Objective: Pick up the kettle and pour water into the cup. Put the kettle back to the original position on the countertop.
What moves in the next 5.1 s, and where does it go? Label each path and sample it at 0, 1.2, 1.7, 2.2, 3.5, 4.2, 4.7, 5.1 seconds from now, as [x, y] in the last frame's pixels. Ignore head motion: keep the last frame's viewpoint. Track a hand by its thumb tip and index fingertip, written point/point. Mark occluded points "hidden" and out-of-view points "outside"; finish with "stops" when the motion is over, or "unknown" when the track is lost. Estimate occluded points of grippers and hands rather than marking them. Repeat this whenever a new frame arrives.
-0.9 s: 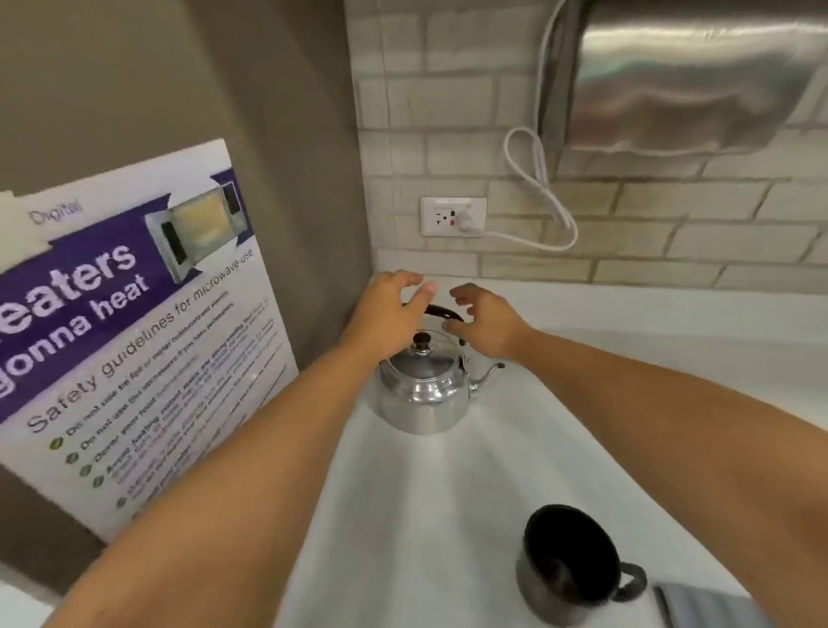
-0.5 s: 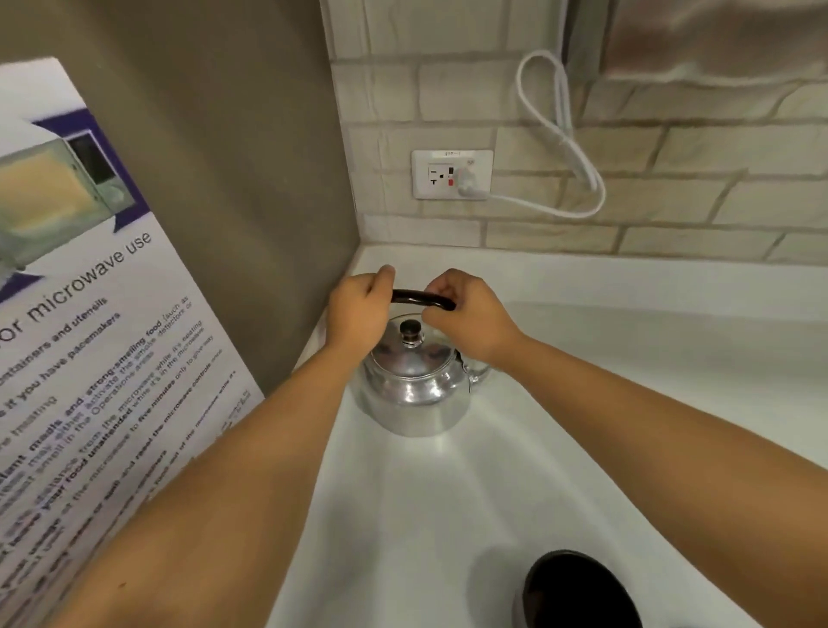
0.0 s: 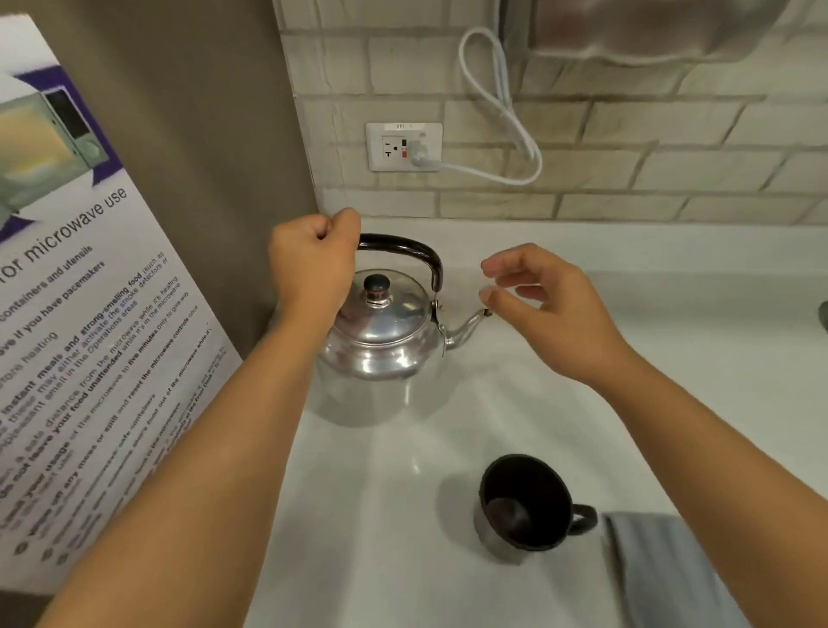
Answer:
silver kettle with black handle: [379, 331] [386, 541] [381, 541] [374, 526] [381, 522] [372, 425] [376, 343] [377, 337]
left hand: [348, 224]/[336, 259] [386, 361]/[362, 409] [413, 334]/[396, 378] [432, 307]/[399, 353] [403, 332]/[371, 377] [324, 258]/[310, 306] [355, 247]/[344, 269] [354, 252]/[343, 273]
right hand: [481, 292]/[480, 273] [582, 472]/[590, 516] [584, 474]/[595, 521] [584, 475]/[593, 520] [586, 475]/[593, 522] [565, 344]/[563, 375] [405, 269]/[401, 254] [404, 264]/[398, 256]

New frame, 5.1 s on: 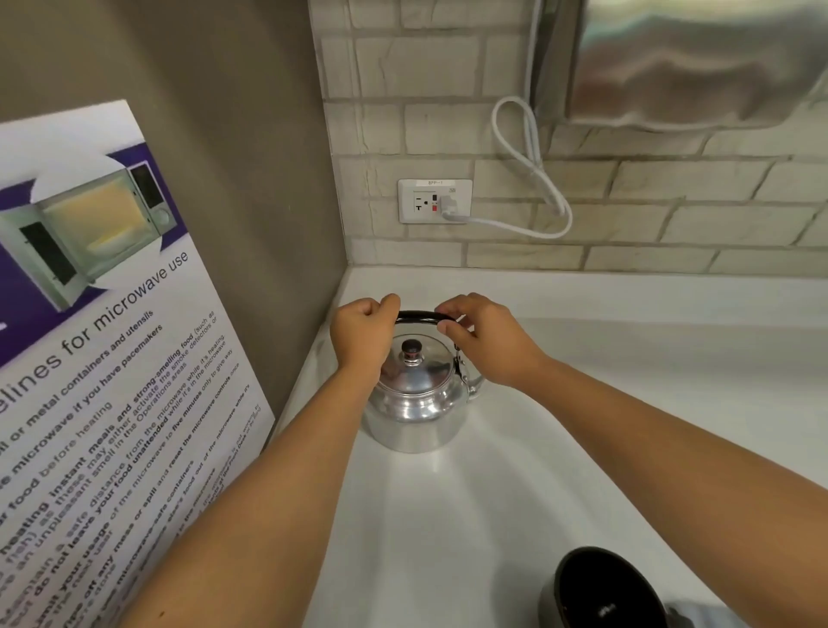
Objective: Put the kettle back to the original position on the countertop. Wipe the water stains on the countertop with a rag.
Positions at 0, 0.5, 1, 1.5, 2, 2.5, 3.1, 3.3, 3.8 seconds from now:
gray rag: [701, 616] [701, 616] [701, 616] [701, 616] [701, 616] [610, 514] outside [447, 502] [438, 554]
left hand: [390, 305]/[380, 327] [367, 316]/[373, 297] [368, 324]/[377, 314] [382, 308]/[376, 295] [471, 557]/[450, 502] [465, 616]/[436, 546] [362, 603]/[370, 556] [361, 599]/[371, 552] [365, 601]/[375, 550]
right hand: [443, 320]/[436, 311] [456, 313]/[443, 298] [451, 323]/[439, 319] [458, 322]/[448, 310] [786, 566]/[746, 521] [640, 565]/[630, 500] outside [434, 531]/[454, 481] [403, 617]/[419, 541]

